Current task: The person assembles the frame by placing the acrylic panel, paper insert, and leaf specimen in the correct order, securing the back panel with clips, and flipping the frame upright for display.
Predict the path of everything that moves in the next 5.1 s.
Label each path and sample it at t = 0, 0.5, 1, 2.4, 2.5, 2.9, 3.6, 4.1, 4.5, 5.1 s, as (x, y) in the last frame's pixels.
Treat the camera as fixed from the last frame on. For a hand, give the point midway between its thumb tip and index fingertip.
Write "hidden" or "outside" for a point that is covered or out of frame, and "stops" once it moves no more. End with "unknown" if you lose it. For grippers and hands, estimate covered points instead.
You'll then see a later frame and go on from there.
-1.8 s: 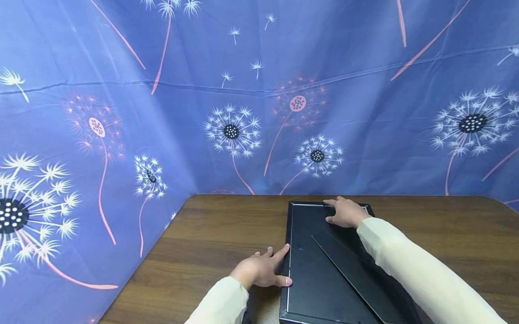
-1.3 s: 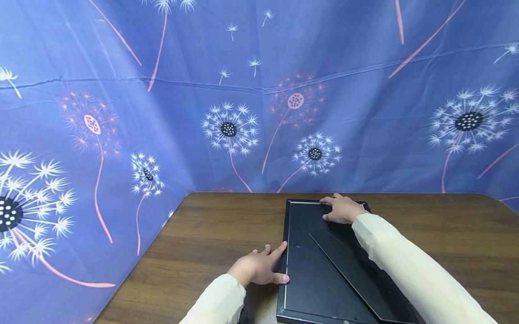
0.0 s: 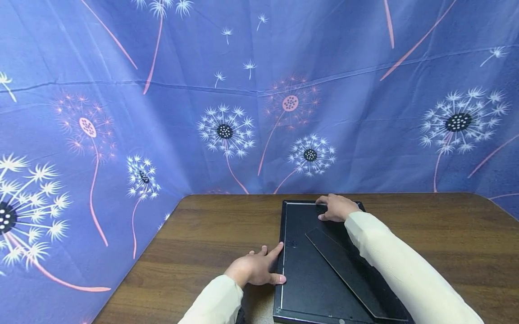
right hand: (326, 213) (325, 213) (325, 213) (324, 213) (324, 214) (325, 215) (314, 234) (309, 247) (299, 263) (297, 276)

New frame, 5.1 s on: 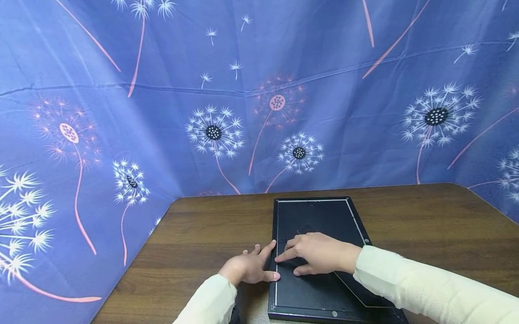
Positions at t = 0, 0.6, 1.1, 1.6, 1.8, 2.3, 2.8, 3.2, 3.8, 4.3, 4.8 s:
right hand: (290, 272) (289, 267) (288, 260) unknown

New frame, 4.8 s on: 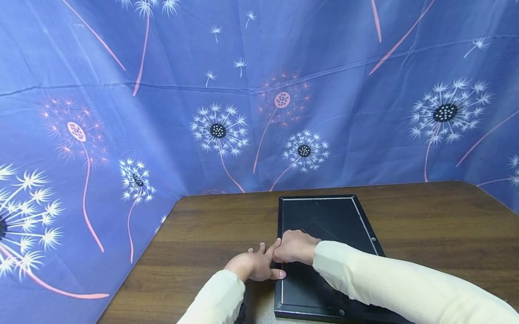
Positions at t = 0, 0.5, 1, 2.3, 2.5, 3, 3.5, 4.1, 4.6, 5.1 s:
right hand: (287, 263) (289, 265) (290, 265) (295, 249) (294, 253) (295, 256) (293, 246) (294, 249) (324, 234) (374, 225)

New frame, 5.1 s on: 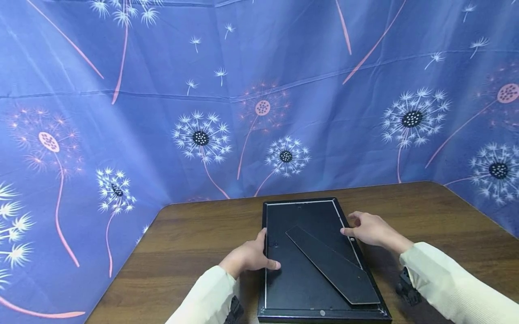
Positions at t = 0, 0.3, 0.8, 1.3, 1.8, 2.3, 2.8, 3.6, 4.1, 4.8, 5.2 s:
black picture frame: (312, 253) (312, 253) (311, 254) (312, 252) (314, 225) (308, 198) (307, 190) (307, 189) (308, 190) stops
left hand: (275, 250) (271, 244) (277, 256) (276, 250) (275, 220) (267, 201) (267, 201) (259, 180) (262, 146) stops
right hand: (352, 225) (352, 227) (347, 234) (349, 230) (355, 196) (355, 176) (357, 174) stops

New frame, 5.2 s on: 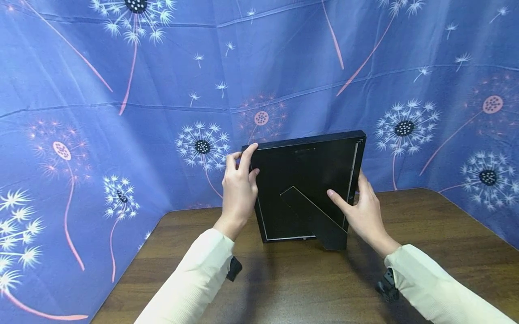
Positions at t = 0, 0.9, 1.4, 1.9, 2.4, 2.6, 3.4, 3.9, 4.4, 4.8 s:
black picture frame: (306, 192) (316, 190) (312, 189) (309, 187) (310, 187) (310, 187) (312, 189) (315, 191) stops
left hand: (261, 155) (270, 160) (268, 156) (266, 157) (266, 158) (265, 158) (266, 166) (271, 173) (273, 178) (273, 180)
right hand: (349, 177) (363, 194) (358, 190) (353, 207) (337, 224) (337, 227) (335, 245) (336, 253) (336, 258) (337, 259)

